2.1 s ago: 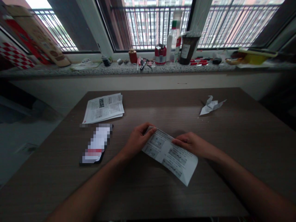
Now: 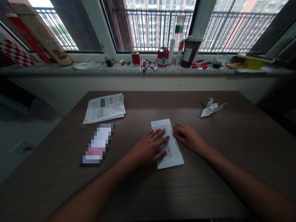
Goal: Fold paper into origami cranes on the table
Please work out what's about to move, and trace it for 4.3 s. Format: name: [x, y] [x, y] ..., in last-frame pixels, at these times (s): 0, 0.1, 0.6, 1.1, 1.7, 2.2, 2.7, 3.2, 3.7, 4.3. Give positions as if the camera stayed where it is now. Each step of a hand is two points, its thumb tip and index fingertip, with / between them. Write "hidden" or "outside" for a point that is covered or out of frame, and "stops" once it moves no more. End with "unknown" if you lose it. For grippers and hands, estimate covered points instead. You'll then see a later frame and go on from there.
right hand: [174, 135]/[175, 137] [174, 133]/[175, 135] [170, 118]/[170, 120] [171, 122]/[172, 122] [178, 141]/[179, 141] [184, 160]/[185, 161] [183, 155]/[185, 156] [177, 136]/[178, 137] [171, 118]/[171, 120] [172, 121]/[173, 122]

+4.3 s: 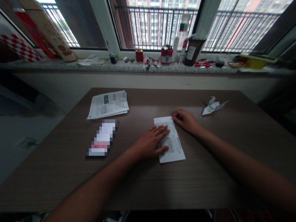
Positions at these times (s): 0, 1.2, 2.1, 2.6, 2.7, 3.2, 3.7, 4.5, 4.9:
folded printed paper sheet: [169, 139] [169, 134] [167, 131] [166, 131] [167, 131] [167, 130] [167, 129] [170, 130] [169, 127]
left hand: [168, 149]/[171, 132] [167, 154]/[173, 137] [163, 146]/[170, 133] [163, 146]/[170, 137] [163, 146]/[170, 137] [164, 146]/[171, 139] [164, 145]/[172, 140] [164, 142]/[168, 137] [162, 135]/[161, 121]
right hand: [174, 118]/[175, 119] [180, 139]/[175, 129] [181, 152]/[175, 143] [181, 150]/[178, 149] [182, 150]/[177, 149] [182, 150]/[179, 150] [183, 145]/[181, 144] [182, 138]/[178, 138] [180, 133]/[181, 133]

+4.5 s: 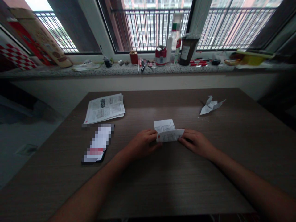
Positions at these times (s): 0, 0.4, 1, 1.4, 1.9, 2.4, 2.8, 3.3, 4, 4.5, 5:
folded printed paper sheet: [167, 132] [166, 129] [166, 129] [165, 137] [165, 139] [166, 143] [169, 144] [170, 146] [168, 146] stops
left hand: [161, 145]/[165, 139] [160, 137]/[158, 123] [160, 136]/[164, 129] [162, 138]/[162, 132] [162, 140]/[160, 127] [160, 136]/[162, 133] [163, 137]/[163, 132] [163, 138]/[165, 134] [163, 137]/[166, 133] stops
right hand: [180, 140]/[175, 140] [178, 134]/[179, 134] [176, 134]/[172, 131] [174, 141]/[173, 140] [174, 140]/[170, 131] [172, 135]/[170, 129] [171, 132]/[171, 134] [172, 132]/[172, 135] stops

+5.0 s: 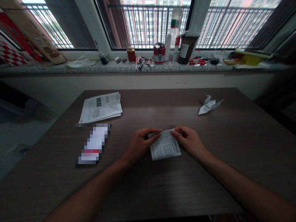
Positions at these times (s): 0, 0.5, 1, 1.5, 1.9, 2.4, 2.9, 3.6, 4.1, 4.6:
folded printed paper sheet: [165, 145] [164, 145] [166, 146] [167, 148] [168, 152] [167, 150] [165, 141] stops
left hand: [160, 135]/[163, 132] [160, 135]/[163, 132] [160, 136]/[162, 133] [162, 137]/[163, 135] [163, 141]/[163, 143] [163, 140]/[161, 143] [159, 133]/[157, 136] [158, 132]/[155, 135] stops
right hand: [171, 132]/[172, 134] [171, 133]/[171, 134] [171, 133]/[171, 134] [171, 133]/[171, 136] [170, 136]/[170, 139] [170, 137]/[170, 140] [173, 132]/[170, 133] [175, 131]/[170, 134] stops

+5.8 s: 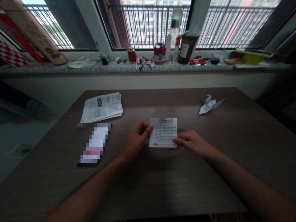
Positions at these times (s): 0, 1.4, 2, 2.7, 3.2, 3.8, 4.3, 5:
folded printed paper sheet: [163, 133] [162, 141] [164, 138] stops
left hand: [153, 127]/[151, 132] [156, 134]/[155, 137] [163, 145]/[162, 130] [162, 143]/[162, 129] stops
right hand: [173, 140]/[170, 145] [166, 147]/[160, 132] [170, 142]/[163, 128] [164, 145]/[163, 128] [171, 139]/[170, 123] [164, 145]/[161, 127] [164, 144]/[162, 127] [168, 144]/[168, 126]

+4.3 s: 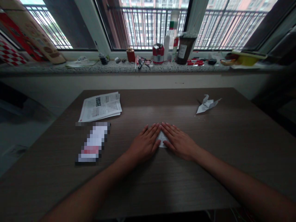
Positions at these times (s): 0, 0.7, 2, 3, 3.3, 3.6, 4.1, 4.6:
left hand: [160, 141]/[163, 126] [160, 141]/[162, 127] [163, 145]/[165, 133] [161, 148]/[166, 135] [161, 148]/[166, 136] [160, 146]/[164, 134] [156, 145]/[160, 135] [155, 146]/[160, 137]
right hand: [163, 142]/[161, 125] [166, 143]/[167, 125] [164, 140]/[162, 125] [169, 140]/[167, 123] [169, 140]/[165, 125] [170, 141]/[164, 127] [170, 147]/[164, 130] [173, 141]/[165, 130]

